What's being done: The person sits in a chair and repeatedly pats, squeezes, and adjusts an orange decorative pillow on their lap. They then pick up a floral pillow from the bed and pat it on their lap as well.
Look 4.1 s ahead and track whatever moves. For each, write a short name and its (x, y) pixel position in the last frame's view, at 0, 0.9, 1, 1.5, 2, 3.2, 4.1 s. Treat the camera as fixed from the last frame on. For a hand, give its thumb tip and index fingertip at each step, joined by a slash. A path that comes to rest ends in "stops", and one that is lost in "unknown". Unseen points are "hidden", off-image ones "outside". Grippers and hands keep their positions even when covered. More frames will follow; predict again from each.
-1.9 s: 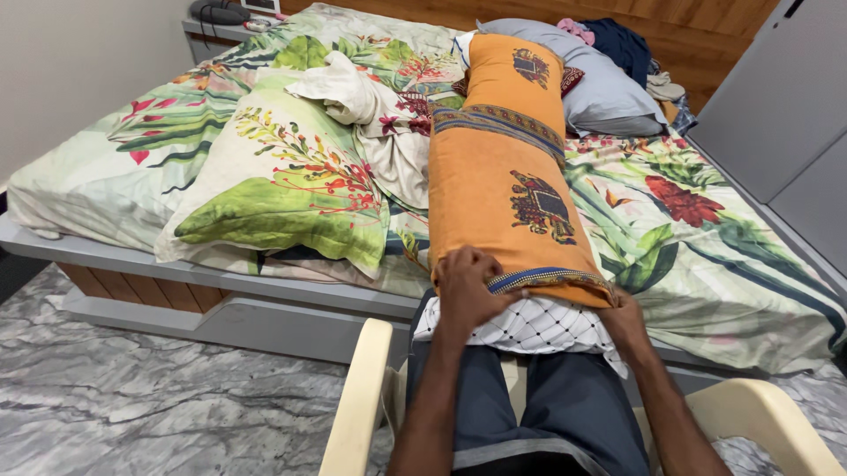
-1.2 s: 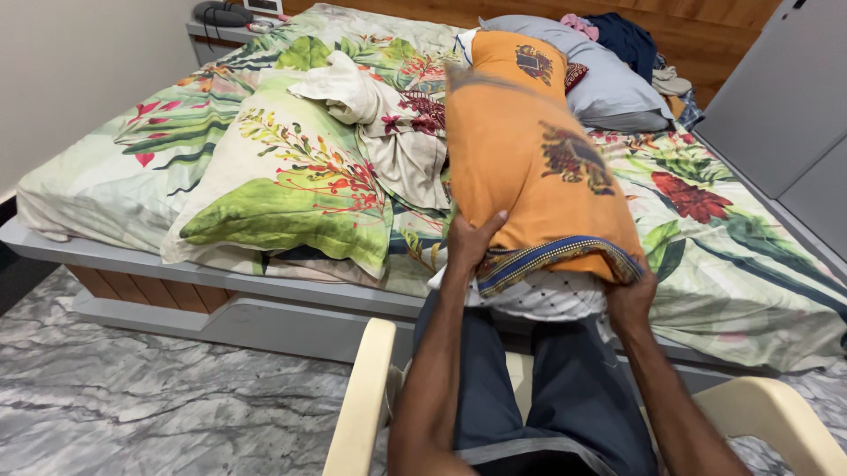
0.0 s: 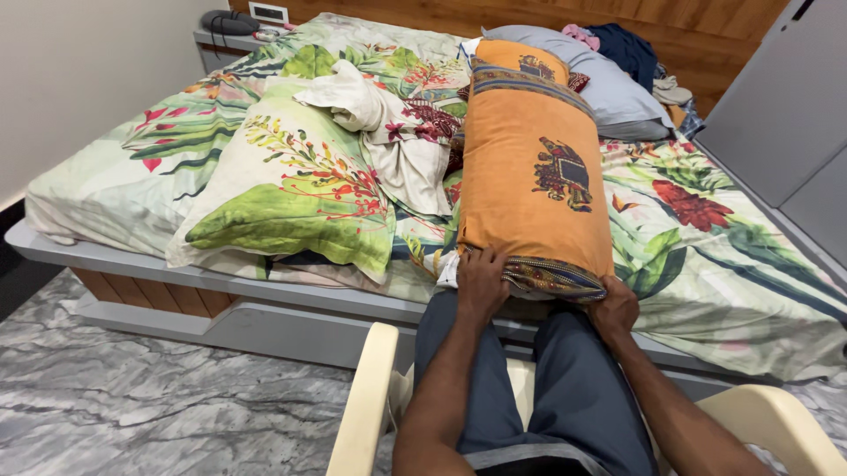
orange pillow with elephant print: (533, 182) (533, 185) (529, 185) (531, 194) (534, 201) (532, 251) (513, 267)
left hand: (503, 280)/(504, 261) (494, 276)/(491, 268) (494, 286)/(488, 270) (547, 266)/(514, 252) (536, 231)/(489, 200) (538, 220)/(509, 195) (486, 213)/(473, 177)
right hand: (586, 288)/(597, 286) (604, 293)/(613, 290) (606, 293)/(609, 285) (600, 269)/(606, 255) (565, 243)/(602, 223) (555, 228)/(580, 208) (572, 265)/(577, 264)

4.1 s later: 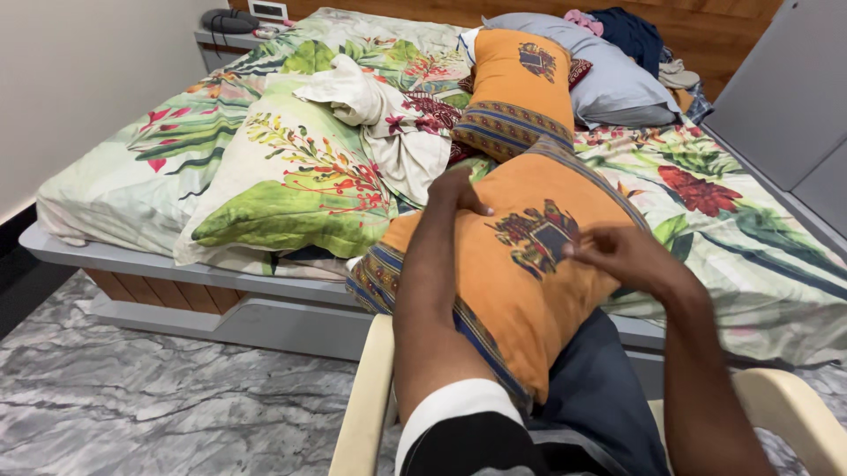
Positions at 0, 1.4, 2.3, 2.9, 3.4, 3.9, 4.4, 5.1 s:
orange pillow with elephant print: (513, 258) (513, 265) (530, 254) (545, 215) (518, 224) (517, 228) (516, 228) (530, 219)
left hand: (486, 205)/(472, 169) (511, 225)/(482, 196) (536, 198)/(491, 192) (484, 190)/(489, 213) (493, 195)/(453, 191) (513, 276)/(494, 223) (493, 253)/(461, 207) (514, 231)/(486, 223)
right hand: (572, 254)/(577, 254) (514, 207)/(513, 188) (629, 207)/(615, 203) (560, 146)/(555, 138) (542, 259)/(556, 246) (558, 287)/(567, 264) (593, 264)/(606, 259) (617, 248)/(623, 244)

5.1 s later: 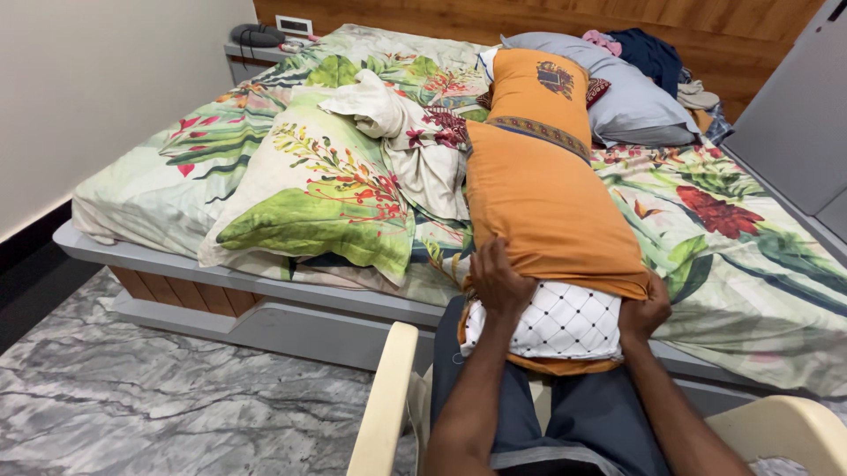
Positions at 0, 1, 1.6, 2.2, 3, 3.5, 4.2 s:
orange pillow with elephant print: (551, 238) (553, 243) (551, 242) (552, 248) (550, 248) (602, 249) (605, 295)
left hand: (535, 250)/(508, 241) (586, 304)/(574, 282) (541, 335)/(522, 315) (517, 347)/(490, 339) (540, 250)/(469, 242) (569, 218)/(536, 189) (550, 232)/(522, 224)
right hand: (637, 270)/(643, 267) (627, 294)/(637, 292) (646, 319)/(654, 330) (654, 350)/(664, 353) (621, 256)/(617, 268) (669, 279)/(683, 276) (556, 281)/(559, 283)

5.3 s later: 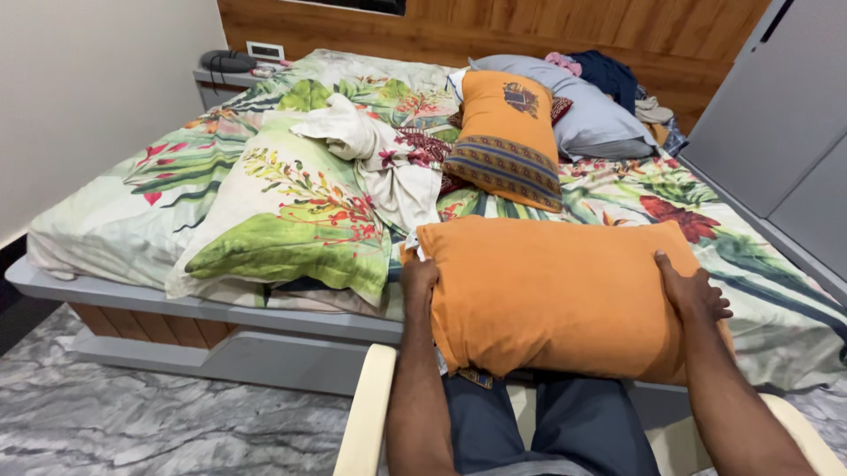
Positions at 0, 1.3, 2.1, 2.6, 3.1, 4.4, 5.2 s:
orange pillow with elephant print: (562, 296) (537, 292) (551, 296) stops
left hand: (432, 253)/(424, 257) (387, 222)/(388, 222) (535, 236)/(521, 222) (504, 238)/(469, 222) (488, 202)/(463, 211) (535, 254)/(511, 232) (450, 255)/(404, 275)
right hand: (654, 255)/(702, 270) (624, 261)/(667, 273) (541, 236)/(539, 227) (615, 251)/(638, 247) (590, 218)/(616, 210) (541, 263)/(549, 242) (664, 280)/(697, 316)

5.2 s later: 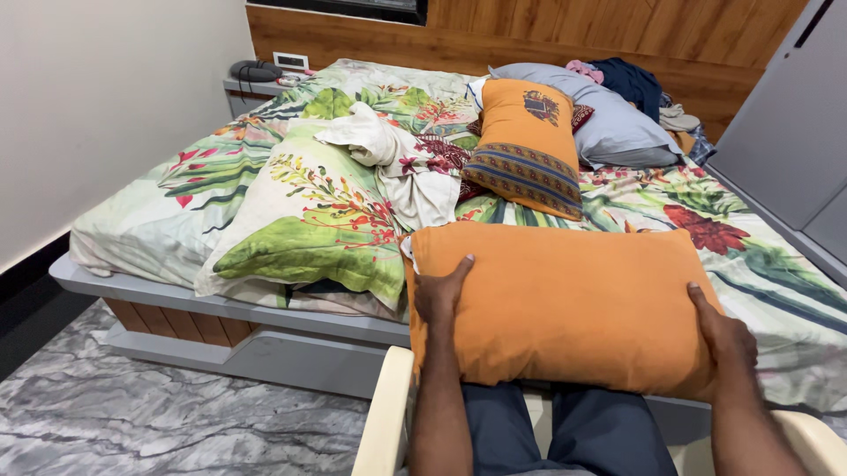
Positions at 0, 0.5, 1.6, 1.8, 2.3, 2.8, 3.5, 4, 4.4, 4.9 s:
orange pillow with elephant print: (566, 307) (574, 264) (547, 282) (543, 283) (556, 291) (553, 302) (547, 307) (545, 303) (548, 306) (554, 307)
left hand: (472, 260)/(425, 279) (460, 211)/(443, 210) (490, 261)/(454, 236) (454, 249)/(409, 244) (433, 243)/(418, 274) (561, 221)/(526, 187) (476, 236)/(441, 230) (532, 215)/(508, 208) (483, 235)/(452, 231) (439, 237)/(407, 252)
right hand: (691, 290)/(725, 328) (725, 246)/(735, 275) (667, 300)/(698, 292) (683, 303)/(697, 319) (714, 288)/(724, 325) (561, 228)/(564, 213) (636, 255)/(640, 262) (545, 220)/(539, 221) (603, 248)/(608, 248) (661, 264)/(655, 287)

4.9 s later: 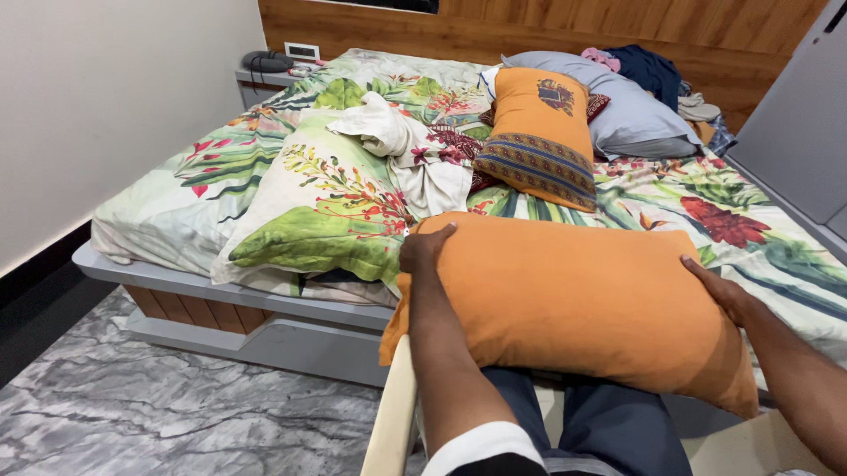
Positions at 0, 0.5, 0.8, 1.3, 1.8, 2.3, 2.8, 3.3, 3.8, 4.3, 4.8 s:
orange pillow with elephant print: (569, 299) (617, 192) (569, 279) (553, 282) (553, 288) (558, 285) (572, 275) (601, 216) (636, 264) (614, 240) (634, 230)
left hand: (454, 226)/(421, 241) (438, 146)/(441, 149) (419, 204)/(407, 218) (538, 207)/(508, 183) (492, 219)/(454, 206) (438, 214)/(400, 239) (461, 197)/(460, 209) (495, 140)/(499, 139) (591, 246)/(601, 264) (575, 209)/(568, 210) (574, 196)/(588, 183)
right hand: (681, 256)/(673, 279) (805, 183)/(787, 172) (831, 211)/(765, 225) (565, 249)/(579, 223) (681, 268)/(710, 269) (559, 336)/(566, 261) (532, 339)/(557, 251) (667, 236)/(671, 223) (735, 174)/(705, 173) (652, 280)/(690, 204) (699, 246)/(760, 214)

